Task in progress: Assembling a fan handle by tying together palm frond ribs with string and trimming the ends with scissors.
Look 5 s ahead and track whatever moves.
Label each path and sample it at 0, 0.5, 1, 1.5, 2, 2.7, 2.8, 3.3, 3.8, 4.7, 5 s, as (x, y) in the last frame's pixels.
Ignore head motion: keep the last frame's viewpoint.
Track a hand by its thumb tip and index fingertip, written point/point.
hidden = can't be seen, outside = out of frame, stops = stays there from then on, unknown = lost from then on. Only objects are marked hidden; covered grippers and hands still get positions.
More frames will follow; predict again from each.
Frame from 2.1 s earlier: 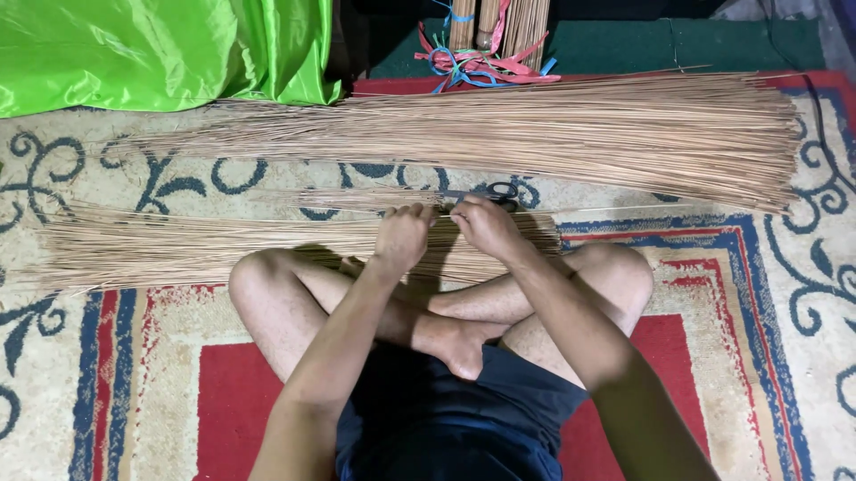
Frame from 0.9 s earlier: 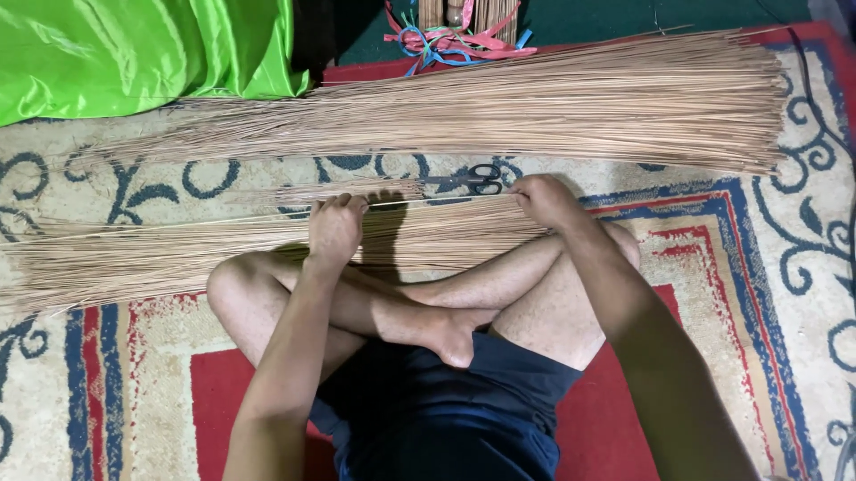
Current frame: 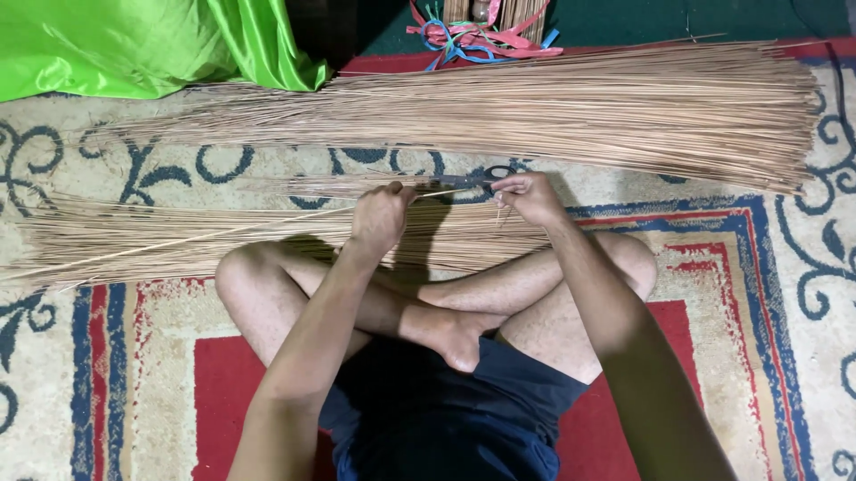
long thin palm ribs: (234, 231) (181, 241) (183, 243) (200, 238) (215, 240) (210, 236) (213, 237) (227, 245) (241, 243) (271, 257) (269, 268)
left hand: (404, 200)/(409, 201) (339, 179)/(343, 182) (346, 189)/(353, 188) (353, 195)/(362, 192) (374, 206)/(376, 207) (380, 203)/(387, 203) (390, 200)/(395, 200) (409, 219)/(415, 218) (390, 208)/(399, 205) (461, 216)/(466, 219) (465, 219)/(478, 213)
right hand: (503, 198)/(496, 184) (415, 167)/(421, 156) (419, 184)/(413, 174) (459, 180)/(455, 177) (479, 202)/(475, 198) (487, 212)/(486, 212) (487, 220)/(485, 219) (479, 228)/(473, 222) (522, 198)/(521, 182) (514, 199)/(530, 180) (518, 199)/(534, 180)

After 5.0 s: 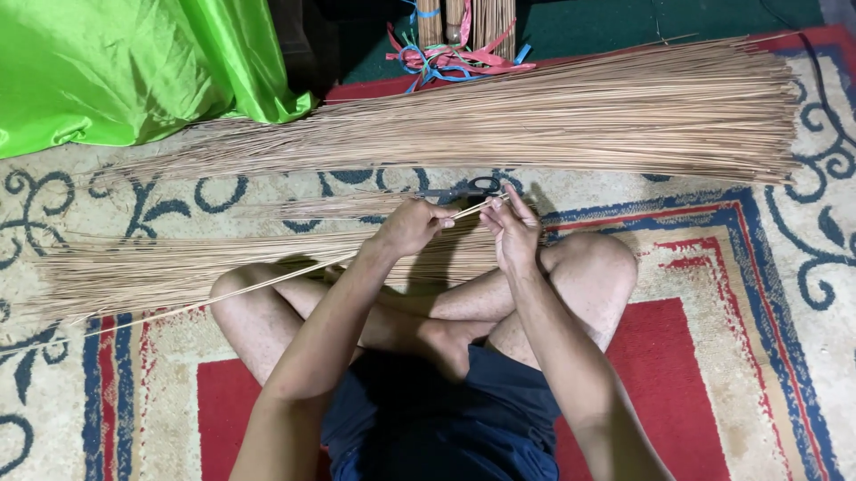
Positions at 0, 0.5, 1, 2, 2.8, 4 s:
long thin palm ribs: (265, 283) (265, 283) (254, 263) (328, 234) (414, 222) (557, 219)
left hand: (447, 224)/(460, 218) (447, 226)/(457, 220) (409, 225)/(408, 240) (392, 231)/(402, 236) (383, 229)/(391, 232) (399, 225)/(404, 225)
right hand: (497, 201)/(512, 183) (496, 202)/(509, 187) (508, 198)/(520, 187) (498, 222)/(496, 222) (481, 222)/(478, 217) (474, 223)/(470, 222)

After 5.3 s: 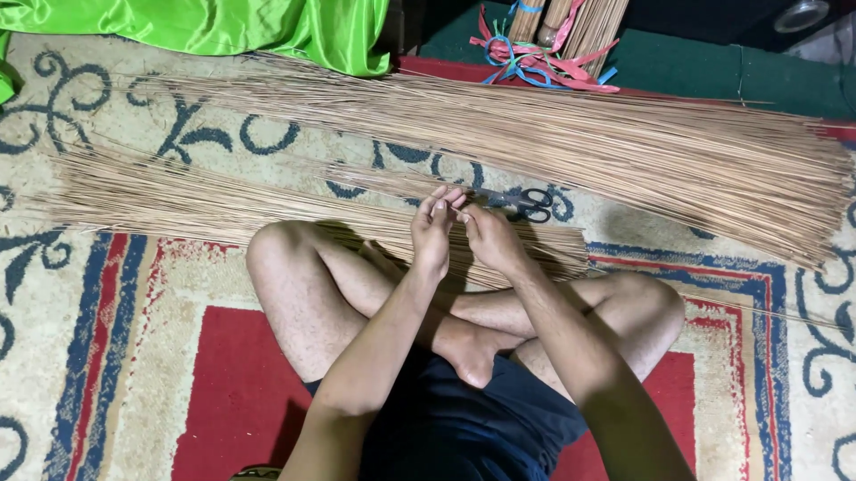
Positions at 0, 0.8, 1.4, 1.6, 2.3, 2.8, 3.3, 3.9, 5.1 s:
black-handled scissors: (515, 200) (515, 200) (515, 200) (515, 200) (515, 200) (515, 200) (515, 200) (530, 198) (464, 184)
long thin palm ribs: (588, 267) (590, 267) (589, 267) (590, 267) (592, 269) (593, 268) (587, 266) (562, 258) (541, 253)
left hand: (440, 203)/(445, 187) (431, 200)/(435, 185) (431, 200)/(434, 184) (432, 201)/(435, 186) (437, 203)/(433, 194) (436, 198)/(436, 183) (424, 198)/(428, 186) (424, 205)/(428, 195) (440, 205)/(440, 203)
right hand: (466, 223)/(460, 223) (468, 221)/(462, 222) (471, 222)/(463, 230) (472, 221)/(463, 230) (472, 221)/(466, 236) (475, 221)/(470, 236) (473, 216)/(462, 215) (549, 214)/(553, 199) (477, 185)/(492, 192)

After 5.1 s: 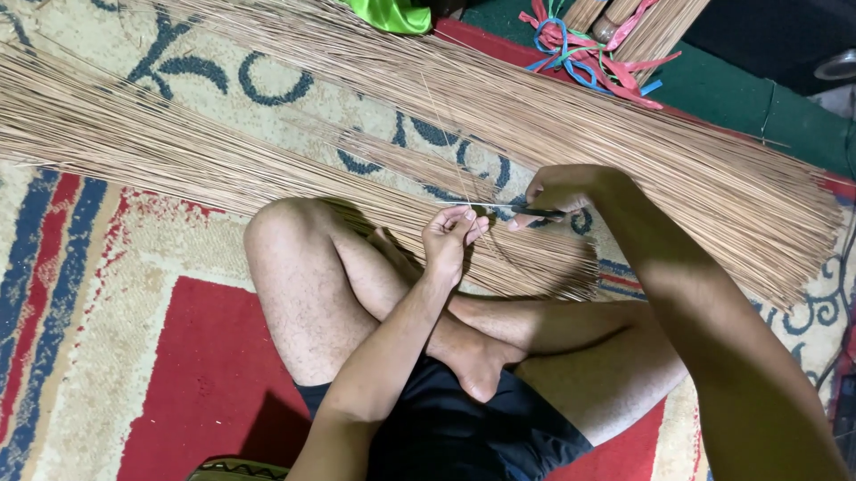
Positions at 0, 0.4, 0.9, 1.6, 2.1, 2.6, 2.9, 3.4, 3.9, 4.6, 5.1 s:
black-handled scissors: (515, 207) (515, 206) (514, 202) (499, 200) (547, 199) (568, 215) stops
long thin palm ribs: (568, 290) (569, 293) (567, 293) (578, 300) (591, 305) (635, 312) (616, 295) (599, 283) (531, 242) (461, 212) (375, 189)
short thin palm rib tip: (447, 131) (450, 136) (447, 135) (415, 138) (393, 141) stops
left hand: (468, 213)/(468, 209) (471, 214)/(471, 210) (470, 214)/(470, 210) (460, 217)/(458, 213) (456, 220)/(458, 212) (438, 203)/(442, 195) (383, 156)/(386, 149) (484, 237)/(507, 219) (419, 197)/(415, 190) (436, 215)/(440, 203) (435, 221)/(437, 217)
right hand: (532, 215)/(546, 226) (521, 227)/(550, 221) (512, 226)/(546, 218) (508, 222)/(524, 205) (553, 221)/(559, 207) (528, 249)/(521, 257) (561, 263)/(549, 264) (529, 247)/(522, 247) (577, 273)/(568, 266) (547, 253)/(544, 247) (523, 250)/(519, 243)

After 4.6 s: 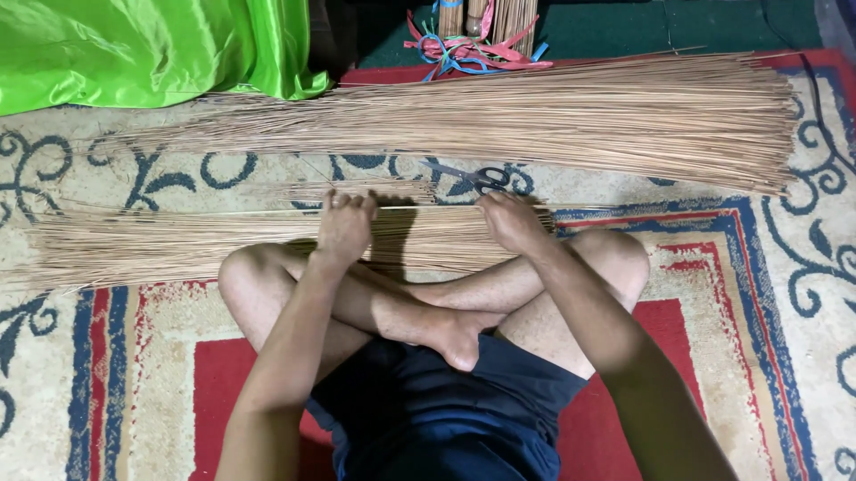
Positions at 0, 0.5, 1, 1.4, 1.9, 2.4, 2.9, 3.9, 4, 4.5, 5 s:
long thin palm ribs: (388, 208) (314, 219) (308, 224) hidden hidden hidden hidden hidden hidden hidden hidden
left hand: (362, 217)/(366, 208) (368, 224)/(371, 221) (373, 225)/(375, 222) (377, 224)/(375, 222) (351, 211)/(340, 196) (358, 213)/(352, 201) (363, 214)/(361, 207) (368, 180)/(366, 178) (369, 176)/(369, 175) (378, 174)/(379, 171) (407, 181)/(413, 176)
right hand: (485, 213)/(482, 210) (476, 222)/(471, 218) (475, 223)/(475, 220) (475, 224)/(473, 219) (476, 226)/(477, 220) (473, 228)/(472, 219) (468, 226)/(467, 218) (438, 167)/(440, 162) (440, 166)/(442, 161) (437, 149)/(441, 148) (437, 183)/(438, 178)

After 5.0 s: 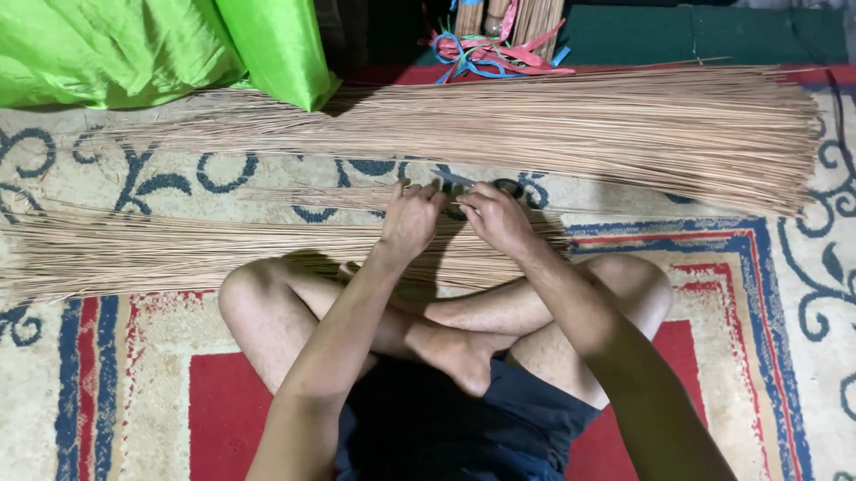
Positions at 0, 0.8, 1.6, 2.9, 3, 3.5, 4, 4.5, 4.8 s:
long thin palm ribs: (448, 195) (383, 224) (336, 226) (305, 219) (307, 220) (299, 239) (296, 231) (288, 245) (284, 260)
left hand: (432, 207)/(438, 202) (445, 236)/(450, 234) (459, 241)/(460, 239) (440, 227)/(444, 223) (442, 223)/(442, 220) (443, 237)/(444, 234) (430, 228)/(434, 222) (425, 228)/(433, 229) (431, 231)/(437, 233)
right hand: (464, 210)/(465, 205) (478, 234)/(475, 231) (482, 245)/(480, 244) (552, 231)/(545, 223) (555, 234)/(549, 227) (571, 239)/(567, 224) (580, 224)/(581, 213) (568, 204)/(575, 198) (573, 203)/(593, 192)

